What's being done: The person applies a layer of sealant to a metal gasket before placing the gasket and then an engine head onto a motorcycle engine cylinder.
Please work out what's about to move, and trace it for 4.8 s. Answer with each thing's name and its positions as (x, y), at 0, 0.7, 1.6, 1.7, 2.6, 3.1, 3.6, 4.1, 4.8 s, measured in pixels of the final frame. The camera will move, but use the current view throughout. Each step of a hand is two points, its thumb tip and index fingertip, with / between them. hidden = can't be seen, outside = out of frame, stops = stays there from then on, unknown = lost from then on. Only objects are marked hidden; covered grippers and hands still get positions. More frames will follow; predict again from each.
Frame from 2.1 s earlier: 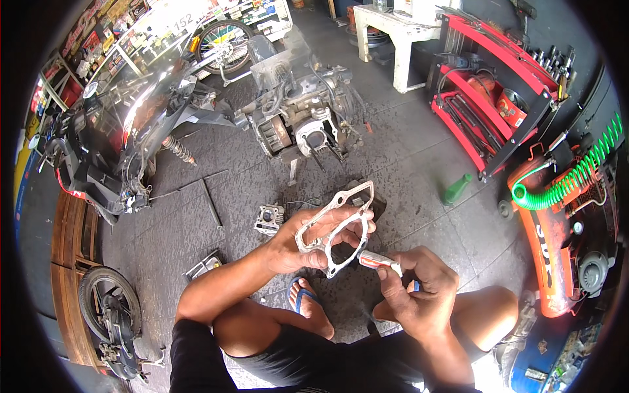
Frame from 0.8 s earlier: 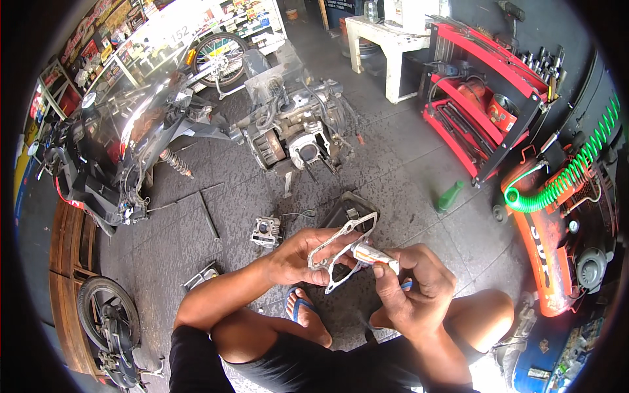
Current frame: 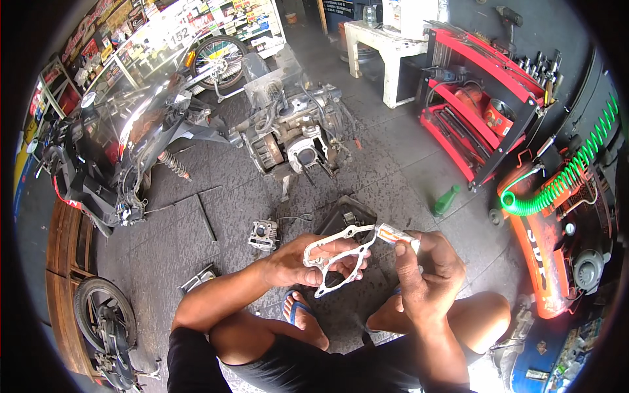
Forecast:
metal cylinder head gasket: (339, 258) (345, 261) (359, 254) (358, 253) (355, 250) (361, 251) (353, 254) (354, 251) (354, 247)
small sealant tube: (397, 237) (393, 245) (371, 267) (370, 268) (370, 267) (374, 263) (404, 236) (370, 272) (370, 263)
left hand: (316, 278)/(367, 247) (328, 285)/(368, 258) (353, 275)/(373, 251) (350, 274)/(371, 251) (344, 268)/(370, 248) (350, 273)/(372, 253) (335, 274)/(371, 246) (338, 274)/(369, 241) (334, 269)/(366, 237)
right hand: (398, 245)/(410, 245) (396, 253)/(405, 251) (374, 278)/(384, 268) (374, 278)/(383, 269) (374, 279)/(383, 270) (375, 277)/(387, 267) (407, 245)/(415, 243) (374, 281)/(382, 274) (373, 274)/(384, 266)

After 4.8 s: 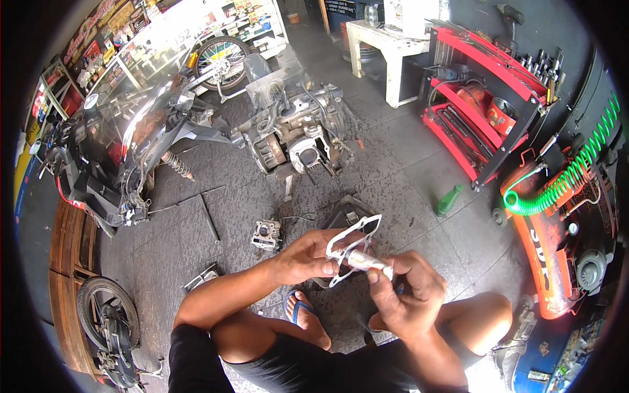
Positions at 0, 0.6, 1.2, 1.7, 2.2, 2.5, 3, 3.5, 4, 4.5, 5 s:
metal cylinder head gasket: (353, 247) (327, 230) (350, 228) (330, 227) (346, 245) (351, 248) (351, 240) (345, 240) (345, 241) (346, 242) (350, 246)
small sealant tube: (369, 263) (362, 271) (366, 253) (386, 252) (384, 247) (377, 253) (365, 279) (370, 277) (375, 273) (381, 263) (386, 254)
left hand: (332, 269)/(366, 237) (304, 247)/(356, 223) (353, 236)/(357, 217) (319, 252)/(357, 213) (333, 285)/(364, 230) (341, 291)/(370, 236) (337, 281)/(368, 229) (330, 279)/(365, 226) (330, 279)/(363, 225) (329, 283)/(365, 228) (332, 284)/(364, 234)
right hand: (372, 274)/(383, 266) (374, 268)/(362, 263) (366, 260)/(375, 251) (392, 259)/(392, 254) (390, 252)/(395, 247) (381, 257)/(389, 253) (366, 285)/(376, 274) (374, 281)/(385, 274) (376, 278)/(385, 273) (385, 268)/(394, 266) (389, 262)/(398, 258)

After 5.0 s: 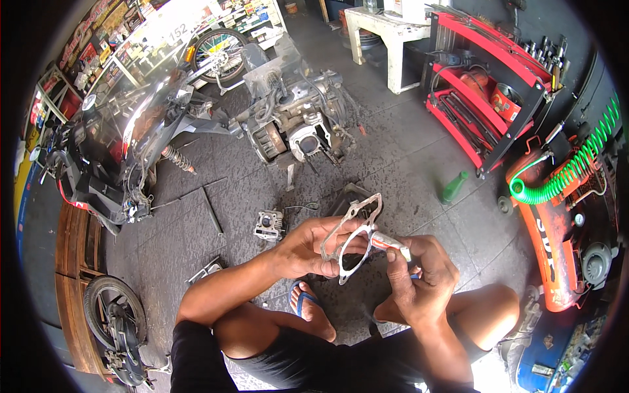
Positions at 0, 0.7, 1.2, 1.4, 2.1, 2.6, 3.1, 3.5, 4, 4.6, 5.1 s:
metal cylinder head gasket: (352, 237) (345, 230) (350, 230) (354, 236) (358, 239) (363, 243) (362, 247) (361, 247) (360, 246) (355, 248) (353, 248)
small sealant tube: (389, 245) (378, 264) (361, 274) (365, 261) (368, 261) (371, 257) (393, 235) (387, 240) (380, 247) (402, 232) (402, 230)
left hand: (333, 277)/(367, 223) (328, 267)/(366, 216) (331, 269)/(369, 218) (337, 275)/(372, 222) (343, 276)/(373, 230) (350, 280)/(375, 233) (347, 287)/(381, 235) (348, 288)/(380, 236) (344, 288)/(376, 236) (335, 288)/(373, 236) (335, 287)/(375, 233)
right hand: (393, 252)/(402, 248) (379, 269)/(388, 263) (364, 283)/(375, 271) (366, 271)/(378, 261) (368, 272)/(381, 261) (371, 269)/(386, 257) (394, 242)/(404, 236) (389, 248)/(399, 242) (383, 254)/(393, 243) (406, 235)/(408, 227) (406, 237)/(412, 236)

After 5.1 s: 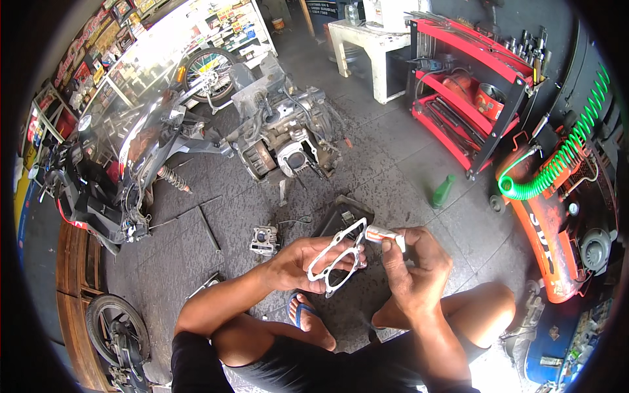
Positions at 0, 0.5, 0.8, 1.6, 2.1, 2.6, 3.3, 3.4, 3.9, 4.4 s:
metal cylinder head gasket: (338, 255) (340, 253) (337, 252) (334, 250) (332, 250) (329, 248) (331, 245) (331, 246) (331, 244) (325, 241)
small sealant tube: (383, 236) (373, 250) (366, 258) (377, 241) (386, 231) (370, 252) (371, 254) (371, 251) (370, 252) (369, 258)
left hand: (322, 292)/(359, 241) (323, 288)/(356, 240) (321, 288)/(354, 238) (313, 279)/(355, 238) (309, 279)/(356, 237) (310, 278)/(350, 235) (309, 273)/(350, 235) (309, 273)/(350, 235) (310, 270)/(350, 235) (305, 268)/(347, 231)
right hand: (387, 242)/(394, 241) (378, 252)/(379, 242) (370, 262)/(380, 258) (382, 244)/(381, 235) (391, 235)/(392, 227) (373, 258)/(382, 252) (372, 261)/(382, 255) (372, 257)/(383, 253) (372, 259)/(382, 253) (371, 263)/(381, 259)

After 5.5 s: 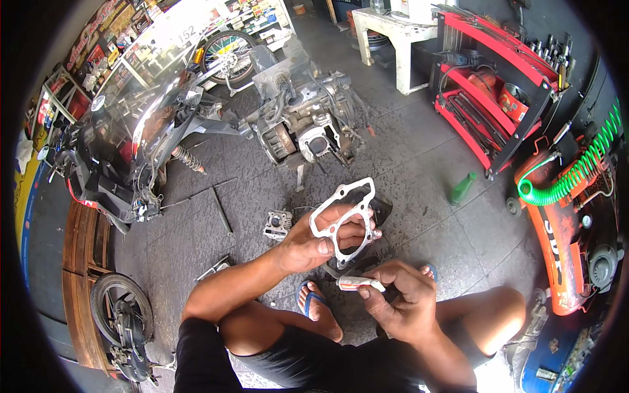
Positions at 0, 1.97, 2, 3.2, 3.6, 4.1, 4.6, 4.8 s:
metal cylinder head gasket: (345, 220) (351, 205) (355, 206) (340, 167) (339, 161) stops
small sealant tube: (359, 284) hidden hidden (422, 251) stops
left hand: (326, 245)/(368, 211) (338, 200)/(350, 202) (339, 200)/(354, 202) (284, 180)/(298, 189) (288, 179)/(299, 187) (290, 179)/(298, 186) (303, 187)/(297, 180) (304, 179)/(302, 169)
right hand: (364, 289)/(373, 281) (373, 242)/(380, 230) (370, 243)/(378, 230) (325, 187)/(362, 160) (323, 180)/(362, 156) (320, 179)/(358, 156) stops

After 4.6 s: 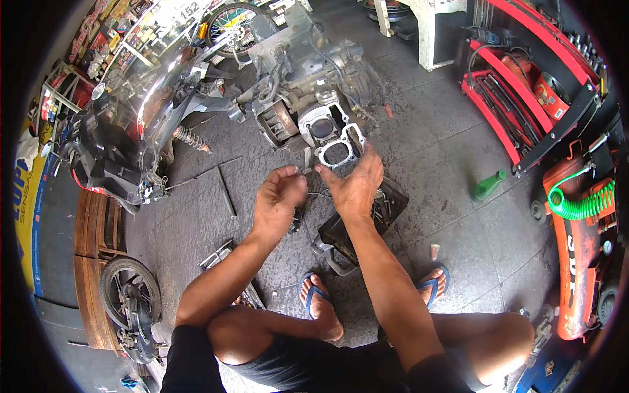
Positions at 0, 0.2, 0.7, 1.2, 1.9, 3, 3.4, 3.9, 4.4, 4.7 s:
left hand: (301, 181)/(296, 170) (302, 171)/(300, 159) (312, 154)/(315, 148) (314, 149)/(316, 149) (332, 149)/(332, 135) (331, 147)/(329, 135) (327, 154)/(321, 142) (320, 149)/(314, 144) (323, 148)/(322, 140) (321, 149)/(320, 140)
right hand: (320, 168)/(369, 142) (320, 168)/(370, 142) (321, 170)/(369, 142) (321, 170)/(368, 143) (327, 173)/(368, 141) (326, 173)/(356, 151) (327, 172)/(356, 151) (326, 174)/(353, 152) (324, 175)/(355, 152) (364, 155)/(358, 154)

